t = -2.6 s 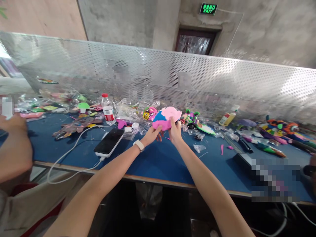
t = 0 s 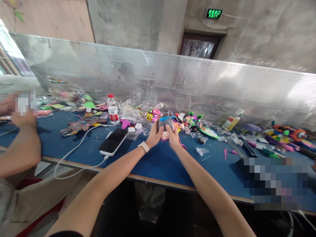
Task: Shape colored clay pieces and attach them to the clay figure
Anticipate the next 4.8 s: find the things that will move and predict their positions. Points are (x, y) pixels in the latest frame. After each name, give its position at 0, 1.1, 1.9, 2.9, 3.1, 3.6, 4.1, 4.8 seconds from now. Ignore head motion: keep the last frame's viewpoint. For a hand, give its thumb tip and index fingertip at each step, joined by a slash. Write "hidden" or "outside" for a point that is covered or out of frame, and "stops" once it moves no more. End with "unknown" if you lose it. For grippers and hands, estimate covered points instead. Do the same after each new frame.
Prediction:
pink and blue clay figure: (165, 126) (169, 132) (171, 132) (162, 125) (165, 125) (160, 126) (155, 121) (167, 134)
yellow clay packet: hidden hidden hidden (177, 127) (177, 127) (177, 127) (184, 119) (181, 125)
left hand: (163, 125)/(162, 118) (165, 125)/(164, 127) (163, 123)/(168, 131) (163, 122)/(163, 122) (164, 123)/(163, 122) (163, 124)/(159, 121) (156, 119)/(154, 117) (168, 128)/(167, 130)
right hand: (166, 124)/(167, 121) (176, 125)/(174, 123) (182, 122)/(177, 122) (176, 128)/(178, 125) (179, 129)/(181, 126) (182, 127)/(181, 127) (187, 123)/(185, 123) (181, 130)/(180, 125)

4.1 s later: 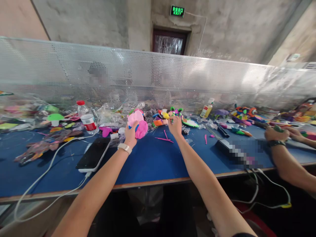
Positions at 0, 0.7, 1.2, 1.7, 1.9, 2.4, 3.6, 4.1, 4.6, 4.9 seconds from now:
pink and blue clay figure: (138, 124) (152, 135) (150, 139) stops
yellow clay packet: (167, 117) (165, 123) (165, 120) (155, 125) (154, 126) (153, 125) (151, 124) (150, 124) stops
left hand: (139, 121)/(136, 120) (152, 128)/(152, 130) (151, 131)/(147, 136) (148, 127)/(149, 123) (148, 127)/(149, 127) (148, 127)/(148, 128) (149, 126)/(148, 129) (150, 127)/(149, 130) stops
right hand: (170, 119)/(168, 119) (166, 127)/(164, 122) (165, 118)/(164, 120) (153, 125)/(153, 125) (151, 127)/(149, 122) (150, 127)/(151, 123) (148, 129)/(151, 128) (149, 130)/(150, 129) (150, 131)/(151, 132) (151, 131)/(152, 132)

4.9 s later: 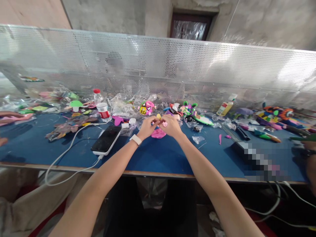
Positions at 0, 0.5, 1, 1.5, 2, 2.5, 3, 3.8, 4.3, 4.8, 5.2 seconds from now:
left hand: (160, 121)/(159, 124) (158, 122)/(156, 125) (157, 122)/(155, 125) (158, 121)/(156, 122) (158, 118)/(159, 117) (155, 116)/(157, 122) (157, 117)/(161, 118) (153, 116)/(156, 115) (156, 121)/(158, 114) (156, 123)/(158, 119) (158, 125)/(159, 119)
right hand: (160, 123)/(161, 125) (160, 124)/(160, 126) (161, 123)/(165, 124) (162, 120)/(165, 123) (162, 117)/(160, 116) (157, 124)/(156, 120) (156, 124)/(156, 124) (161, 119)/(161, 118) (160, 120)/(159, 117) (158, 121)/(159, 120) (157, 123)/(160, 121)

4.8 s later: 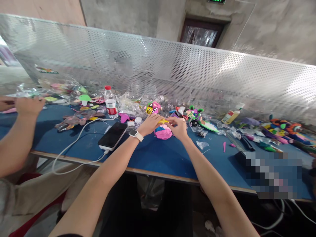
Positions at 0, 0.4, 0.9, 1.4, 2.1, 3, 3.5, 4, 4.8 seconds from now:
yellow clay packet: (162, 121) (162, 123) (152, 117) (151, 122) (158, 122) (159, 123) (153, 122) (152, 121) (148, 115)
small yellow clay piece: hidden (168, 124) (203, 117) (185, 118) (173, 124) hidden hidden hidden (179, 120)
left hand: (162, 123)/(164, 120) (164, 126)/(165, 120) (157, 118)/(154, 118) (153, 123)/(151, 123) (162, 123)/(164, 111) (160, 123)/(163, 115) (157, 122)/(157, 117) (156, 122)/(156, 118) (149, 116)/(148, 115)
right hand: (165, 122)/(165, 121) (163, 124)/(167, 122) (197, 111)/(198, 113) (183, 117)/(181, 116) (165, 121)/(163, 119) (172, 117)/(171, 118) (178, 115)/(176, 116) unknown

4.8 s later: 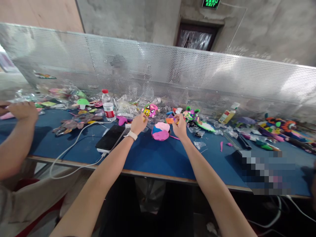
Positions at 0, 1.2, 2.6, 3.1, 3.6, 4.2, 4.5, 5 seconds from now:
pink and blue clay figure: (160, 132) (160, 132) (159, 126) (156, 123) (157, 124) (157, 124) (158, 125) (159, 127)
small yellow clay piece: (176, 121) hidden (179, 117) (172, 117) (167, 121) (165, 121) (166, 122) (167, 124)
left hand: (147, 118)/(145, 117) (150, 129)/(154, 126) (159, 117)/(158, 116) (154, 114)/(153, 113) unknown
right hand: (174, 121)/(173, 119) (168, 123)/(172, 129) (176, 115)/(173, 113) (171, 116)/(167, 118) (165, 122)/(164, 120) (165, 121)/(163, 120) (166, 120)/(165, 120) (167, 119)/(166, 120)

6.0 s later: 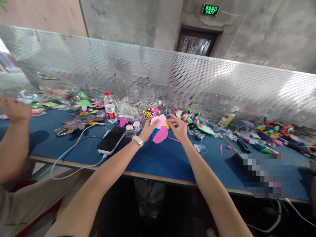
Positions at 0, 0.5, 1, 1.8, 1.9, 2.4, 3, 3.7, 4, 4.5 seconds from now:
right hand: (168, 122)/(168, 114) (166, 123)/(166, 116) (166, 122)/(164, 118) (170, 119)/(166, 118) (169, 119)/(166, 118) (169, 119)/(165, 118) (165, 123)/(164, 119) (165, 124)/(164, 118) (165, 122)/(163, 118) (167, 121)/(166, 120)

